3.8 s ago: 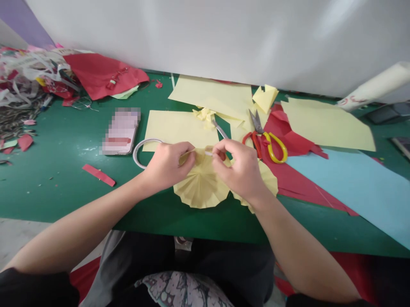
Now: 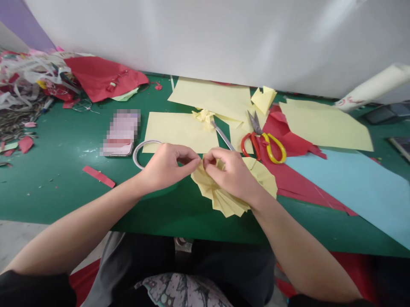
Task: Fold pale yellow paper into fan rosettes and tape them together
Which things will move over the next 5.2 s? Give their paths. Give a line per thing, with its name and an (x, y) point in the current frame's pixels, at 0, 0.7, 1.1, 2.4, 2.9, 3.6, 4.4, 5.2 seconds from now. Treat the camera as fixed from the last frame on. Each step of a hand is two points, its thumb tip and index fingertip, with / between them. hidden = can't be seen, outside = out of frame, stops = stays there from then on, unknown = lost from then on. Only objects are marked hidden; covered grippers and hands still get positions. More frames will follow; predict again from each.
pale yellow pleated paper rosette: (221, 188) (215, 189) (212, 189) (201, 171) (197, 164) (198, 180) (200, 172) (205, 167)
white tape roll: (151, 155) (151, 155) (151, 155) (151, 155) (151, 155) (151, 155) hidden (196, 135)
left hand: (198, 162)/(200, 168) (197, 164)/(200, 170) (196, 167)/(200, 172) (186, 147)/(187, 151) (183, 139)/(183, 142) (192, 147)/(188, 145) (166, 153)/(161, 159) (196, 159)/(210, 142)
right hand: (207, 164)/(209, 171) (204, 165)/(208, 171) (205, 166)/(206, 173) (225, 151)/(226, 159) (208, 203)/(199, 229) (209, 153)/(207, 154) (219, 152)/(215, 137) (201, 165)/(207, 124)

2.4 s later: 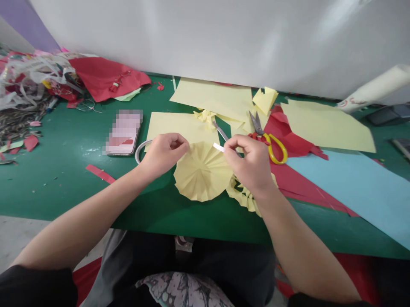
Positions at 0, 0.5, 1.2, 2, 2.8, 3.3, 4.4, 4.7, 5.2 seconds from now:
pale yellow pleated paper rosette: (202, 171) (198, 163) (199, 179) (201, 172) (202, 166) stops
white tape roll: (151, 154) (151, 154) (151, 154) hidden (198, 135) (200, 136) (211, 140) (195, 151) (198, 143)
left hand: (187, 147)/(188, 150) (184, 139)/(185, 141) (194, 146)/(189, 144) (167, 152)/(162, 159) (198, 158)/(211, 141) (198, 160)/(210, 133) (200, 159)/(208, 160) (208, 173)/(204, 168) (206, 166)/(205, 162)
right hand: (225, 150)/(227, 158) (209, 201)/(200, 226) (210, 153)/(208, 154) (220, 152)/(216, 137) (202, 164)/(209, 124) (212, 155)/(203, 143) (219, 144)/(221, 118) (212, 156)/(210, 140) (218, 160)/(226, 137)

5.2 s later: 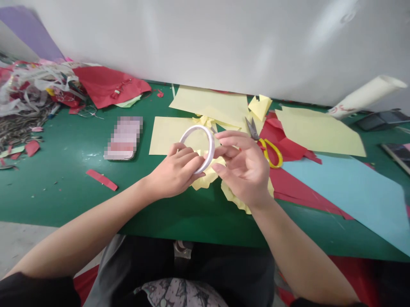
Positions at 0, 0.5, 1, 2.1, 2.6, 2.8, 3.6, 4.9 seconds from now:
white tape roll: (197, 149) (194, 150) (199, 151) (198, 150) (196, 148) (197, 150) (197, 150) (184, 130)
left hand: (204, 170)/(203, 166) (189, 156)/(184, 142) (207, 171)/(205, 160) (199, 166)/(205, 160) (200, 164)/(201, 162) (200, 167)/(204, 164) (200, 168)/(209, 161) (191, 149)/(187, 154)
right hand: (215, 164)/(222, 144) (211, 163)/(213, 155) (208, 165)/(213, 154) (206, 167)/(211, 157) (207, 162)/(210, 150) (208, 163)/(210, 151) (206, 165)/(212, 156) (224, 154)/(222, 153)

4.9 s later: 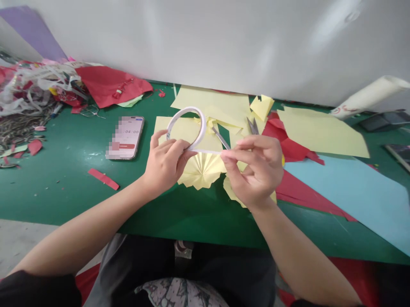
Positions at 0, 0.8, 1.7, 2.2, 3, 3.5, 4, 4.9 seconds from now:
pale yellow pleated paper rosette: (201, 170) (201, 170) (201, 170) (199, 179) (200, 185) (202, 193) stops
white tape roll: (186, 130) (198, 146) (161, 138) stops
short strip of white tape: (208, 153) (228, 160) hidden hidden (201, 158) (202, 166) (202, 167) hidden
left hand: (192, 149)/(188, 154) (202, 162)/(205, 159) (174, 144)/(173, 149) (183, 140)/(189, 142) (193, 160)/(196, 164) (201, 162)/(202, 167) (201, 162)/(200, 170) (203, 165)/(201, 176)
right hand: (226, 154)/(224, 154) (208, 163)/(203, 163) (219, 151)/(237, 116) (219, 156)/(227, 118) (207, 162)/(202, 161) (210, 165)/(206, 151) (209, 165)/(203, 153) (205, 165)/(203, 154)

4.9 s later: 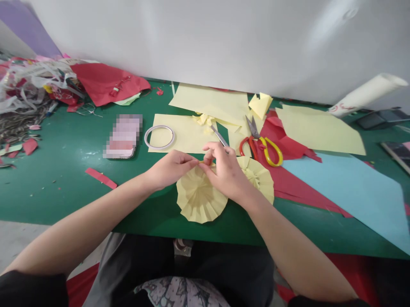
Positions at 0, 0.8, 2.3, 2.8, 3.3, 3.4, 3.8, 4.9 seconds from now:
pale yellow pleated paper rosette: (202, 190) (199, 178) (203, 178) (202, 182) (202, 182) (201, 182) (202, 182) (199, 179)
left hand: (202, 164)/(200, 175) (195, 150)/(197, 159) (193, 155)/(193, 165) (199, 157)/(202, 160) (202, 162)/(202, 165) (202, 161)/(202, 165) (201, 162)/(203, 164) (193, 158)/(192, 159)
right hand: (204, 163)/(202, 152) (214, 157)/(210, 151) (203, 162)/(202, 162) (203, 157)/(204, 164) (202, 156)/(207, 163) (200, 157)/(207, 163) (199, 158)/(206, 161) (212, 155)/(209, 158)

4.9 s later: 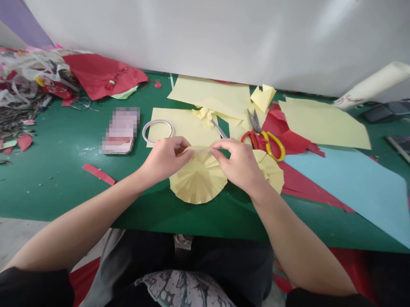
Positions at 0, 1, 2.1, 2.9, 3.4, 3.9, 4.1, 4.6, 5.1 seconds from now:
left hand: (193, 153)/(191, 154) (199, 155)/(199, 155) (199, 156)/(201, 159) (200, 158)/(201, 158) stops
right hand: (213, 149)/(209, 153) (205, 153)/(205, 161) (206, 159)/(208, 164) stops

